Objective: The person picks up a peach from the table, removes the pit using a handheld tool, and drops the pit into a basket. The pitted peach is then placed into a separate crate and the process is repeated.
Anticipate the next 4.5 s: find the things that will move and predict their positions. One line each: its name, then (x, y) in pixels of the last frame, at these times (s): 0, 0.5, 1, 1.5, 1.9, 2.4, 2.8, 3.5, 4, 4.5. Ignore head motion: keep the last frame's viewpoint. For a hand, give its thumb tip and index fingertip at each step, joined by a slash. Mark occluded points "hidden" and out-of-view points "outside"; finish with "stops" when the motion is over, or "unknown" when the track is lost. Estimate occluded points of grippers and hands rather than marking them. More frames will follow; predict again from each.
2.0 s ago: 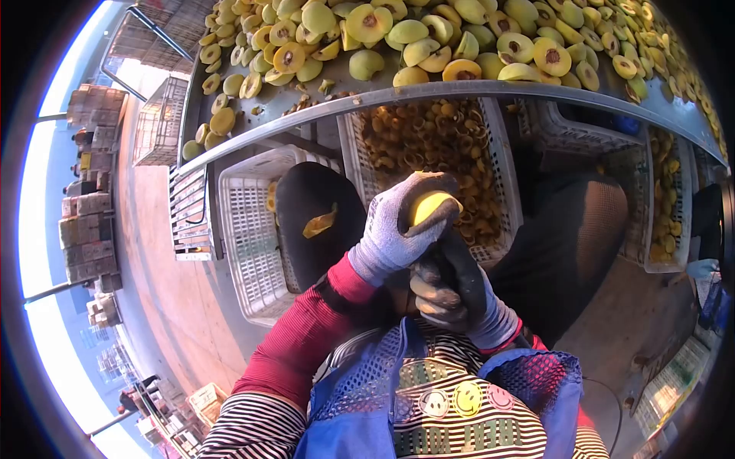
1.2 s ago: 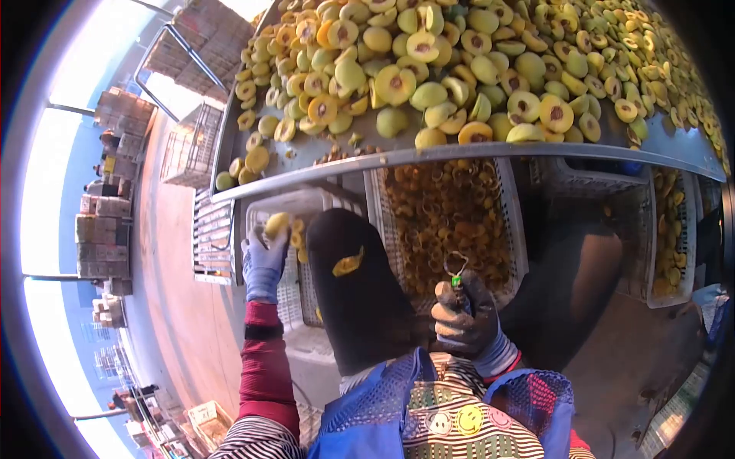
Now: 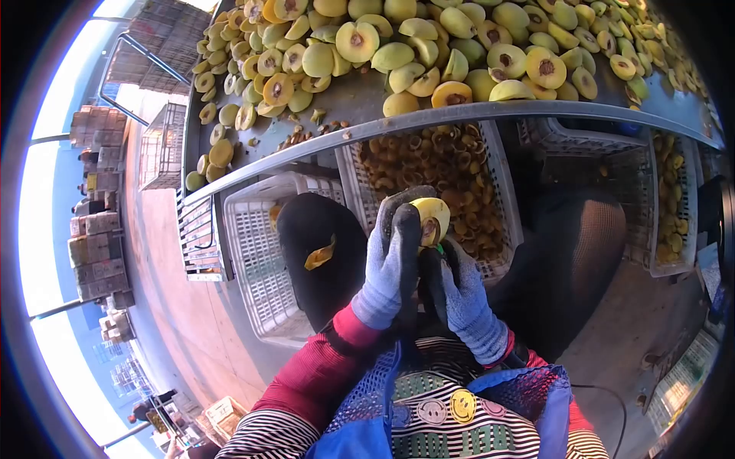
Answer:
metal pitting tool with green collar: (439, 247) (435, 285) (441, 266) (445, 224) (484, 196) (439, 249) (433, 267) (450, 282) (429, 249) (453, 206)
yellow-green peach half: (428, 220) (443, 253) (253, 224) hidden hidden hidden hidden hidden hidden hidden
large yellow peach half: (357, 41) (357, 41) (357, 41) (371, 35) (443, 202) (411, 221) (417, 239) (442, 244) hidden hidden
yellow-green peach half: (318, 60) (318, 60) (318, 60) (318, 60) (318, 60) (318, 60) (318, 60) (318, 60) (318, 60) (380, 148)
left hand: (409, 210)/(425, 197) (427, 235)/(439, 237) (241, 223)/(238, 213) (373, 50)/(357, 17) (451, 211)/(445, 167) (396, 218)/(410, 213) (406, 241)/(413, 233) (416, 222)/(447, 226) (283, 175)/(246, 161) (372, 153)/(368, 121)
right hand: (428, 264)/(428, 242) (448, 270)/(447, 315) (455, 254)/(444, 292) (452, 229)/(432, 257) (464, 207)/(472, 188) (426, 262)/(441, 244) (426, 283)/(427, 263) (459, 267)/(456, 309) (441, 252)/(415, 269) (453, 225)/(440, 232)

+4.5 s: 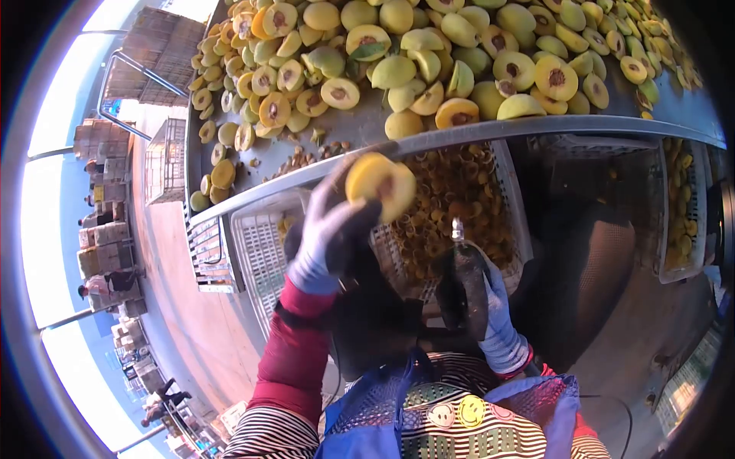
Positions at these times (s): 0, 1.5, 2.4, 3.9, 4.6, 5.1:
metal pitting tool with green collar: (458, 239) (441, 329) (447, 255) (457, 298) (445, 305) (443, 318)
yellow-green peach half: (380, 187) (441, 300) hidden hidden hidden hidden
yellow peach half: (340, 93) (340, 93) (352, 91) (440, 300) (431, 296) (442, 298)
left hand: (371, 193)/(368, 151) (444, 290)/(454, 271) (363, 99)/(328, 80) (431, 289)/(443, 253) (428, 268)/(441, 262) (452, 290)/(459, 269)
right hand: (458, 260)/(445, 264) (454, 330)/(432, 349) (459, 264)/(432, 280) (446, 318)/(443, 293) (441, 315)/(431, 309) (445, 337)/(427, 329)

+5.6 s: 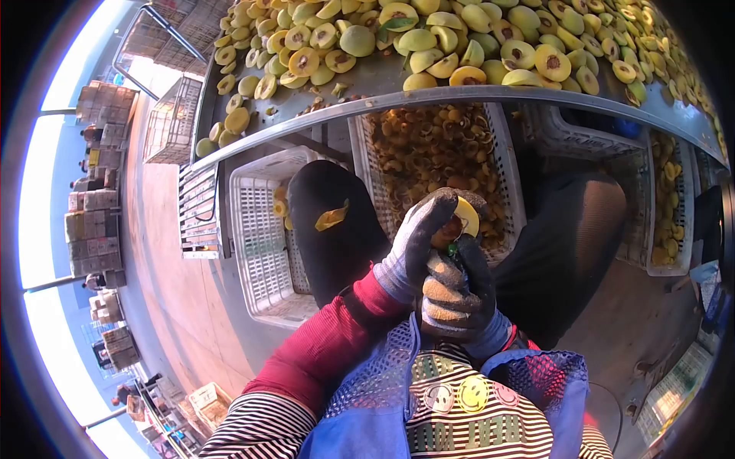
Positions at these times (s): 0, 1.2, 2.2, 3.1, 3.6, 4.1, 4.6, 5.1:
metal pitting tool with green collar: (452, 247) (445, 204) (483, 174) (451, 230) (450, 251) (447, 228) (475, 181) (445, 214)
golden peach half: hidden hidden (442, 192) (452, 215) (451, 225) hidden hidden hidden
yellow peach half: hidden hidden (349, 85) (349, 85) (349, 85) (349, 85) (395, 93) (438, 182)
left hand: (447, 203)/(470, 208) outside (429, 177)/(433, 150) (436, 197)/(448, 196) (422, 196)/(449, 205) (307, 143)/(286, 128) (400, 89)/(385, 74) (427, 154)/(438, 152)
right hand: (466, 238)/(461, 281) (454, 205)/(439, 221) (457, 190)/(450, 180) (461, 243)/(436, 271) (468, 238)/(465, 281) (456, 223)/(451, 242) (474, 196)/(448, 210) (435, 236)/(440, 212)

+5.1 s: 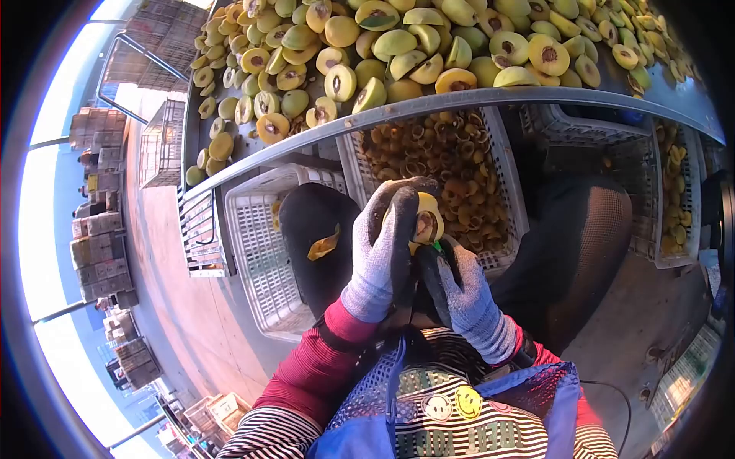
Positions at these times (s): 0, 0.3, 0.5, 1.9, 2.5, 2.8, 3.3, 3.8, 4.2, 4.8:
metal pitting tool with green collar: (436, 244) (442, 251) (447, 256) (438, 306) (445, 244) (458, 219) (479, 191) (476, 223) (443, 265) (444, 260)
yellow peach half: (423, 220) (431, 230) (433, 235) (437, 271) hidden hidden hidden hidden hidden hidden
orange peach half: (272, 127) (272, 127) (272, 127) (272, 127) (272, 127) (280, 119) (449, 212) (423, 230) (431, 242) (429, 245)
left hand: (409, 192)/(423, 182) (419, 211)/(425, 198) (421, 216)/(429, 201) (423, 248)/(447, 241) (254, 176)/(238, 169) (292, 119)/(272, 112) (434, 240)/(454, 199) (406, 211)/(431, 220) (404, 228)/(421, 227) (417, 250)/(417, 223)
right hand: (426, 268)/(431, 242) (426, 285)/(428, 256) (431, 286)/(437, 259) (455, 282)/(450, 335) (457, 243)/(430, 265) (464, 224)/(444, 243) (482, 203)/(453, 219) (467, 233)/(465, 218) (433, 281)/(439, 263) (440, 292)/(449, 257)

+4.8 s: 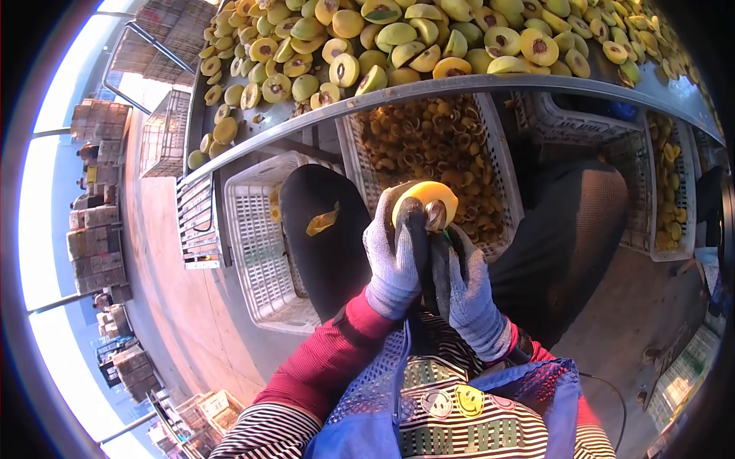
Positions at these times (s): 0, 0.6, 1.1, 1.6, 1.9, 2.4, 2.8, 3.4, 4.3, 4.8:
metal pitting tool with green collar: (441, 227) (452, 245) (440, 232) (448, 205) (451, 178) (435, 210) (430, 212) (441, 221) (415, 159) (420, 207)
orange peach half: (426, 207) (456, 217) (292, 193) hidden hidden hidden hidden hidden hidden hidden
yellow peach half: (325, 96) (325, 96) (325, 96) (331, 93) (359, 129) (427, 183) (430, 204) (315, 200) hidden hidden
pale yellow peach half: (345, 70) (345, 70) (345, 70) (345, 70) (345, 70) (345, 70) (345, 70) (345, 70) (383, 141) (406, 182)
left hand: (414, 208)/(414, 187) (442, 198)/(453, 204) (276, 199)/(280, 186) (342, 95)/(326, 85) (358, 110)/(357, 104) (400, 156)/(421, 155) (430, 193)/(435, 166) (332, 202)/(301, 169) (381, 135)/(371, 116) (372, 166)/(391, 164)
right hand: (437, 258)/(446, 225) (469, 230)/(474, 277) (451, 222)/(455, 251) (458, 203)/(442, 226) (445, 199)/(444, 198) (423, 242)/(428, 213) (442, 221)/(413, 248) (454, 211)/(454, 244) (431, 175)/(413, 185) (411, 228)/(417, 203)

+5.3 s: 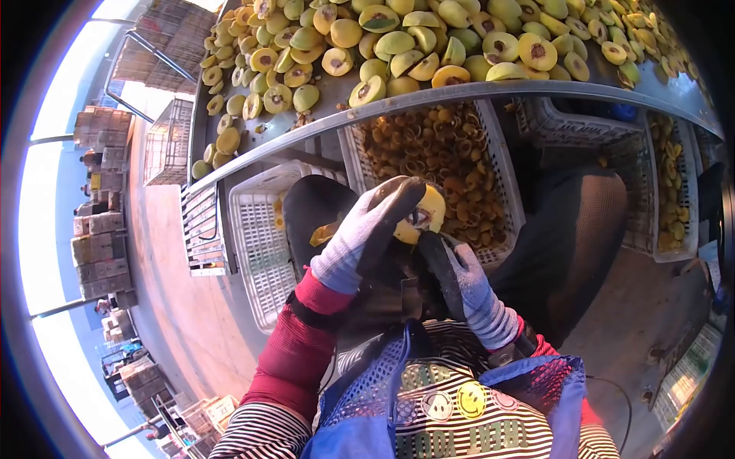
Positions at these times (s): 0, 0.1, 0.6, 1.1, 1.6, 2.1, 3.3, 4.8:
metal pitting tool with green collar: (416, 221) (423, 222) (451, 233) (430, 220) (441, 184) (435, 206) (440, 218) (447, 223)
pale yellow peach half: (420, 213) (423, 211) (419, 233) hidden hidden hidden hidden hidden
green-skinned peach half: (305, 98) (305, 98) (305, 98) (305, 98) (355, 121) (413, 191) hidden hidden
yellow-green peach half: (277, 99) (277, 99) (277, 99) (277, 99) (277, 99) (277, 99) (277, 99) (414, 223)
left hand: (418, 186)/(428, 186) (421, 192)/(425, 183) (389, 208)/(414, 203) (300, 105)/(276, 104) (343, 115)/(352, 101) (396, 186)/(415, 159) (260, 165)/(250, 153) (421, 223)/(408, 205)
right hand: (430, 248)/(418, 237) (438, 241)/(417, 254) (466, 223)/(464, 272) (443, 213)/(429, 246) (442, 194)/(426, 211) (431, 223)/(430, 210) (456, 216)/(434, 241) (436, 236)/(446, 222)

